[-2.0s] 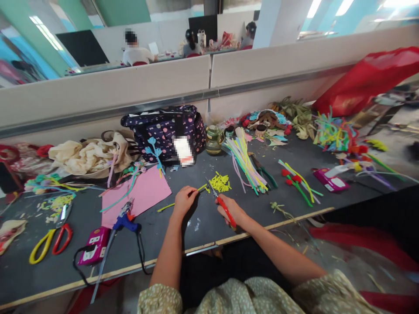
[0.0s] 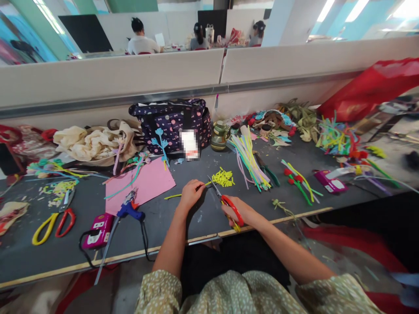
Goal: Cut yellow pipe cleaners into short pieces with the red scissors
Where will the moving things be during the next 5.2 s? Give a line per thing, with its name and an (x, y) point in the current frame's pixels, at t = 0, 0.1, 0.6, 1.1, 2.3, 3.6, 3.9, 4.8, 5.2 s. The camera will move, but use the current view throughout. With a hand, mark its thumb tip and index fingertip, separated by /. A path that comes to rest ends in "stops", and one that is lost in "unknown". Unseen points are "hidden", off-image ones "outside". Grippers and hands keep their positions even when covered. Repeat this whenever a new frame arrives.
right hand: (223, 208)/(223, 209) (224, 208)/(224, 209) (226, 205)/(226, 205) (224, 204)/(221, 202) (221, 208)/(217, 203) (226, 216)/(223, 211) (226, 215)/(222, 209) (230, 206)/(226, 205) (229, 206)/(223, 201)

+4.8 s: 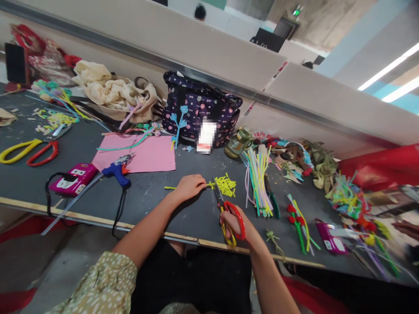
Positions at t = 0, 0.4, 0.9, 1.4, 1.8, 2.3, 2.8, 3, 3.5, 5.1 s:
scissors with red and yellow handles: (225, 212) (225, 212) (225, 213) (223, 215) (244, 201) (244, 208) (236, 196) (227, 189) (242, 210) (239, 205)
left hand: (206, 185)/(206, 187) (206, 185)/(205, 187) (205, 183)/(205, 185) (202, 176)/(202, 179) (204, 178)/(204, 181) (210, 187)/(210, 189) (207, 180)/(207, 182) (205, 179)/(205, 180) (205, 179)/(205, 181) (206, 180)/(207, 183)
right hand: (223, 215)/(219, 212) (222, 215)/(217, 206) (220, 216)/(216, 207) (220, 219)/(221, 219) (239, 204)/(238, 205) (243, 210)/(239, 203) (237, 199)/(233, 194) (229, 192)/(228, 190) (246, 211)/(242, 207) unknown

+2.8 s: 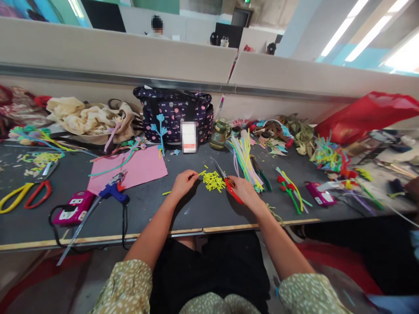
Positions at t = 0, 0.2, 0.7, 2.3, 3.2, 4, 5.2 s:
scissors with red and yellow handles: (227, 182) (218, 179) (237, 193) (227, 188) (227, 188) (236, 187) (217, 198)
right hand: (229, 185)/(225, 182) (221, 181)/(220, 180) (240, 193)/(237, 191) unknown

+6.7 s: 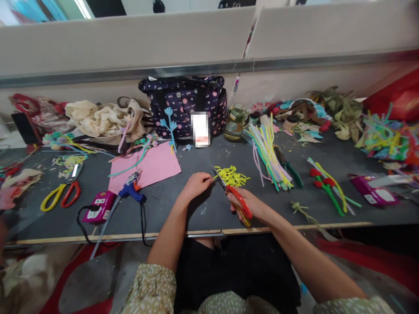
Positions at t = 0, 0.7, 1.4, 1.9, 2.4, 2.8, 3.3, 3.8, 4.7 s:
scissors with red and yellow handles: (232, 195) (236, 191) (235, 190) (231, 194) (235, 195) (239, 194) (235, 193) (234, 194) (243, 190)
left hand: (214, 180)/(212, 187) (215, 180)/(211, 187) (213, 177)/(212, 184) (212, 177)/(210, 183) (212, 172)/(209, 178) (212, 173)/(210, 177) (213, 173)/(211, 178) stops

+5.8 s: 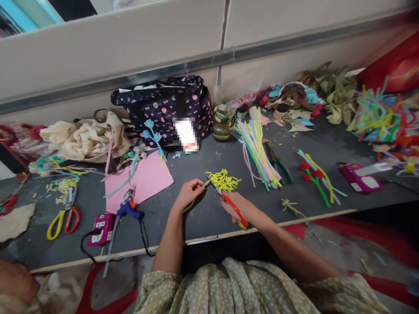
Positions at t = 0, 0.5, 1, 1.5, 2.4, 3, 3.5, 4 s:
yellow pipe cleaner: (196, 195) (196, 196) (196, 194) (201, 187) (200, 183) (198, 181) (200, 182) (202, 186)
left hand: (206, 188)/(205, 189) (205, 189)/(204, 188) (205, 189)/(204, 188) (203, 190)/(202, 191) (200, 186)/(199, 188) (198, 183)/(198, 186) (199, 184)/(199, 186) (202, 187)/(202, 189)
right hand: (220, 200)/(223, 207) (219, 205)/(222, 208) (218, 206)/(221, 206) (219, 206)/(221, 207) (220, 202)/(219, 205) (226, 211)/(222, 206) (227, 213)/(223, 205) (222, 212)/(219, 209)

